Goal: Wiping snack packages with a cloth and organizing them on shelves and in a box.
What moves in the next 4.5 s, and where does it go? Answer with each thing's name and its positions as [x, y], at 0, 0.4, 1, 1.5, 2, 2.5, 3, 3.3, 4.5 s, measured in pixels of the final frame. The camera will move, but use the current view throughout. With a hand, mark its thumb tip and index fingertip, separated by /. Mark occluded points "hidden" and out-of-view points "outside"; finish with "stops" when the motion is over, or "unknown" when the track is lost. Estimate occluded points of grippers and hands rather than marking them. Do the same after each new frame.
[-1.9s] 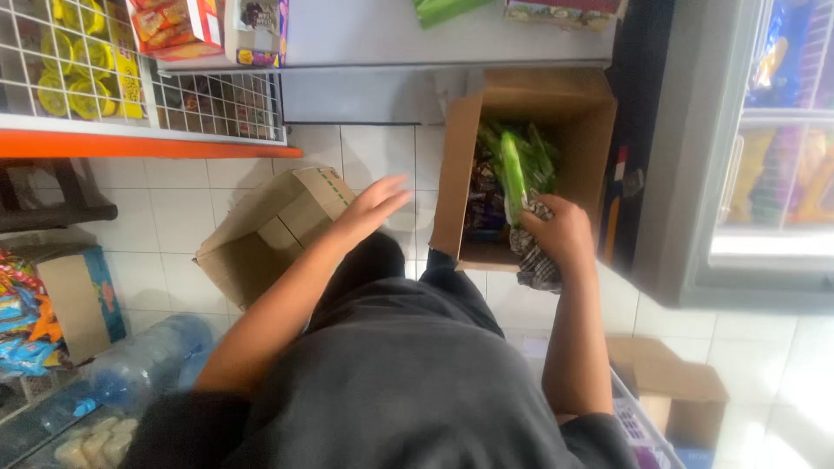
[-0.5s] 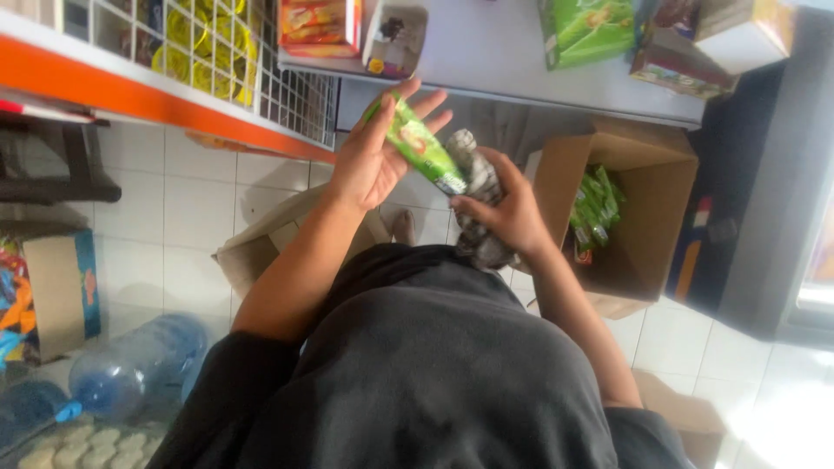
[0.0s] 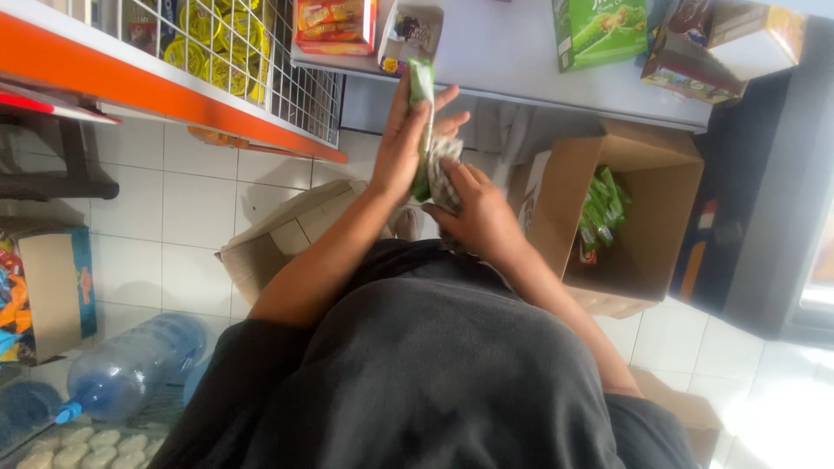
checkered cloth: [444, 176] [419, 116] [493, 188] [622, 60] [619, 72] [615, 87] [489, 92] [532, 151] [501, 158]
green matcha display box: [601, 31] [601, 31] [601, 31] [603, 45] [577, 63] [555, 84] [488, 83] [465, 142] [455, 124]
green snack packet: [421, 128] [417, 139] [475, 96] [439, 84] [412, 116] [424, 104] [429, 106] [392, 140] [405, 122]
left hand: [420, 106]/[413, 65] [407, 108]/[431, 78] [485, 111]/[498, 98] [449, 100]/[445, 97] [427, 112]/[417, 112] [460, 115]/[432, 95] [460, 137]/[438, 97] [425, 161]/[419, 118] [419, 147]/[396, 108]
right hand: [433, 205]/[453, 152] [424, 165]/[415, 113] [496, 156]/[502, 141] outside outside [591, 47]/[604, 26] [492, 125]/[495, 70] [538, 112]/[543, 102] [466, 153]/[487, 118]

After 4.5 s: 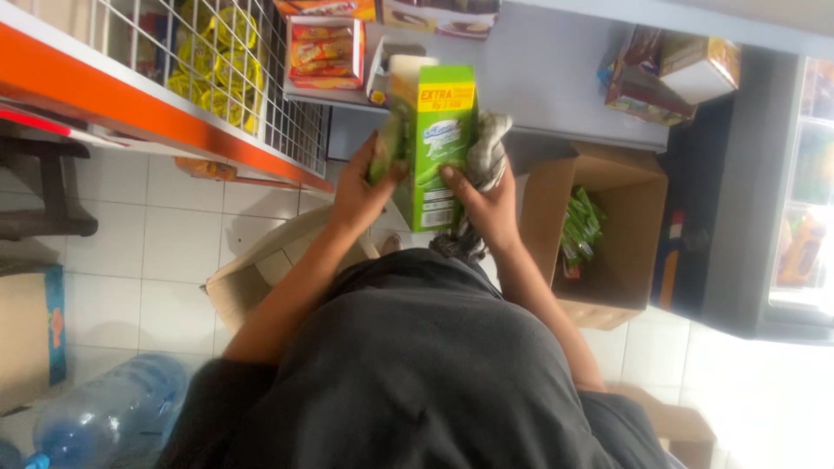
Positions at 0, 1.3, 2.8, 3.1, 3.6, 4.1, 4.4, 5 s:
checkered cloth: [482, 176] [485, 186] [509, 48] [402, 107] [430, 153] [437, 133] [397, 158] [495, 184]
green matcha display box: [437, 146] [439, 172] [470, 60] [487, 57] stops
green snack packet: [387, 146] [399, 159] [364, 150] [408, 188] [417, 126] [387, 146] [366, 133] [415, 140]
left hand: [402, 169]/[377, 133] [406, 211]/[407, 165] [342, 96]/[372, 83] [388, 104]/[415, 102] [359, 112]/[369, 95] [351, 110]/[357, 98] [322, 107]/[341, 91] [381, 115]/[386, 101]
right hand: [449, 172]/[467, 139] [470, 155]/[495, 130] [522, 47]/[522, 33] [412, 136]/[409, 99] [434, 145]/[441, 121] [421, 156]/[420, 125] [407, 190]/[392, 145] [488, 168]/[498, 161]

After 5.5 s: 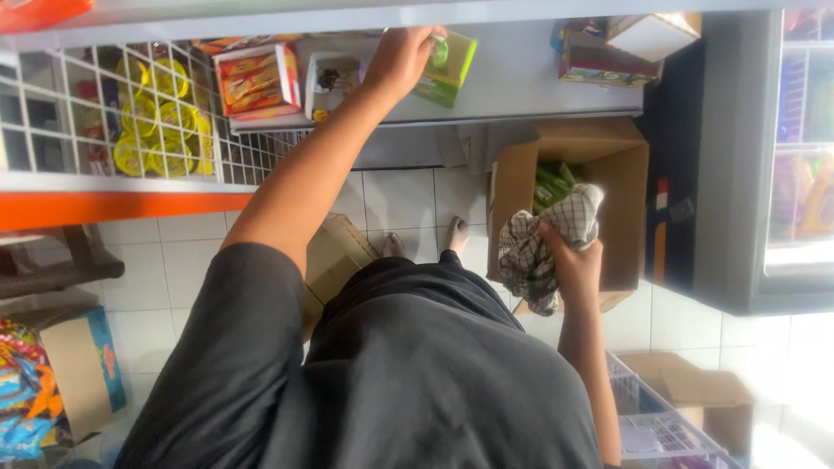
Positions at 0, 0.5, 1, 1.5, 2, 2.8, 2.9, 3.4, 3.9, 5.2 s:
checkered cloth: [541, 245] [554, 245] [587, 237] [625, 238] [568, 198] [598, 220] [627, 217] [534, 200] [519, 208] [574, 203]
green matcha display box: [446, 70] [430, 62] [422, 67] [482, 59] stops
green snack packet: [438, 52] [417, 67] [399, 79] [399, 79] [399, 79] hidden hidden hidden hidden hidden
green snack packet: hidden hidden hidden hidden hidden [557, 181] [557, 173] [475, 191] [476, 143] [480, 25]
left hand: [432, 41]/[442, 33] [429, 47]/[426, 13] [441, 79]/[438, 82] [507, 83]/[511, 55] [497, 162]/[501, 150] [557, 149]/[571, 157] [534, 142]/[552, 149] [455, 157]/[479, 166] [454, 124]/[475, 111] [480, 27]/[474, 5]
right hand: [544, 229]/[552, 225] [555, 229]/[561, 228] [590, 220]/[596, 217] [626, 210]/[630, 227] [541, 189]/[552, 174] [598, 223]/[610, 206] [609, 217]/[625, 203] [523, 213]/[528, 176] [492, 205]/[508, 186] [579, 188]/[587, 180]

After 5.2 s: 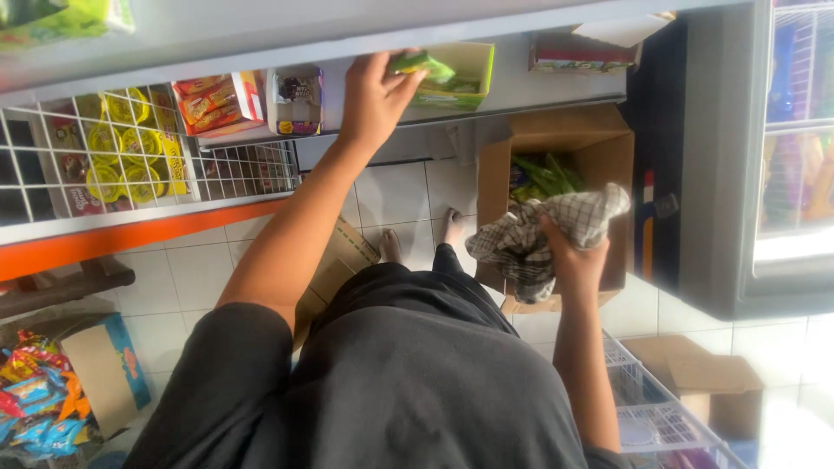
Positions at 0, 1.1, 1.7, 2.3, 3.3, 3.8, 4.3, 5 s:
checkered cloth: [541, 237] [556, 180] [545, 220] [519, 200] [469, 260] [468, 207] [507, 244] [560, 227]
green snack packet: hidden [537, 192] [504, 204] [452, 212] [415, 207] [410, 198] [393, 102] hidden
left hand: [422, 69]/[413, 48] [432, 72]/[420, 56] [499, 199]/[509, 193] [441, 246]/[456, 201] [334, 205]/[346, 150] [413, 221]/[422, 203] [395, 118]/[400, 97] [436, 58]/[431, 48]
right hand: [545, 222]/[555, 212] [557, 185]/[559, 188] [556, 202]/[557, 193] [508, 198]/[525, 174] [466, 239]/[483, 218] [435, 207]/[452, 173] [513, 236]/[520, 224] [569, 215]/[582, 217]

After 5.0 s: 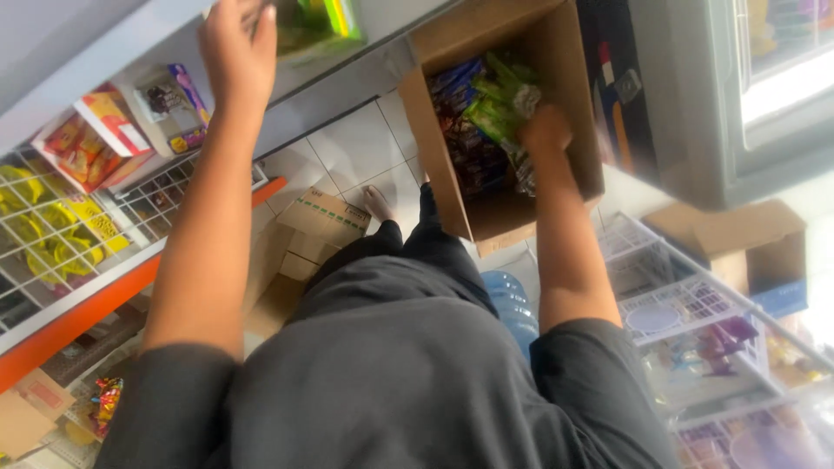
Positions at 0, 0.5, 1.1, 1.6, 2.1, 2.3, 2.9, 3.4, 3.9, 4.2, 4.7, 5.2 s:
checkered cloth: [525, 137] [513, 127] [443, 198] [281, 248] [276, 256] [282, 254] [390, 210] [459, 186] [561, 109] [499, 95] [502, 110] [346, 213]
green snack packet: hidden [492, 99] [387, 120] [263, 174] [231, 258] [181, 253] [182, 85] outside hidden hidden hidden hidden
green snack packet: hidden hidden hidden hidden hidden hidden hidden hidden hidden hidden [478, 97] [255, 187]
left hand: [269, 10]/outside [302, 121]/[296, 95] [379, 151]/[379, 104] [275, 207]/[278, 149] [203, 257]/[229, 197] [154, 254]/[141, 196] [200, 111]/[195, 77] outside unknown
right hand: [531, 119]/[547, 116] [506, 114]/[533, 90] [438, 190]/[443, 166] [289, 254]/[241, 218] [255, 264]/[228, 215] [256, 267]/[247, 231] [358, 207]/[363, 183] [434, 165]/[447, 149] [548, 88]/[575, 83] [537, 80]/[558, 77] [492, 104]/[509, 99] [308, 204]/[308, 173]

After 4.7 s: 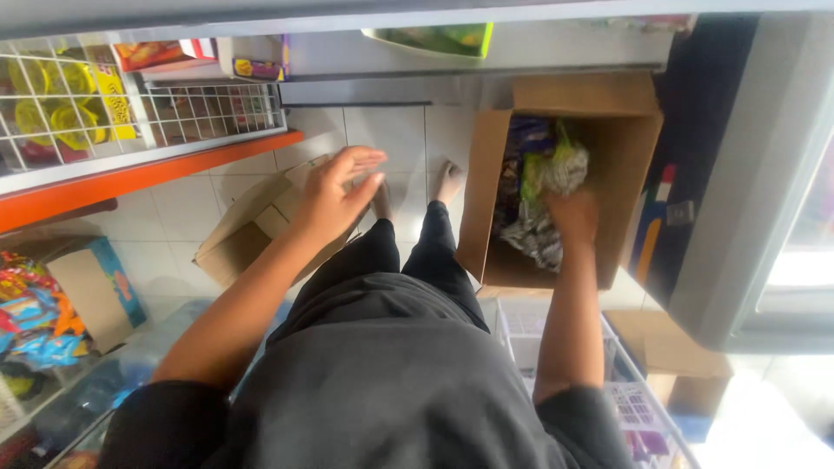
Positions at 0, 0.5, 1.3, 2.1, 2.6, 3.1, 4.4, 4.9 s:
checkered cloth: [547, 202] [429, 260] [334, 236] [438, 232] [543, 255] [545, 201] [383, 223] [365, 271]
green snack packet: [532, 182] [349, 200] [280, 202] [281, 134] [390, 5] hidden hidden hidden
green snack packet: hidden hidden hidden hidden hidden hidden [366, 234] [275, 224]
left hand: [380, 175]/[380, 155] [333, 176]/[364, 140] [231, 183]/[296, 146] [283, 134]/[278, 118] [385, 5]/outside [361, 58]/[351, 44] [341, 185]/[367, 166] [234, 187]/[283, 171]
right hand: [542, 194]/[556, 194] [399, 239]/[413, 215] [304, 245]/[309, 192] [408, 235]/[432, 219] [523, 238]/[549, 228] [541, 202]/[557, 205] [351, 238]/[361, 205] [354, 275]/[344, 245]

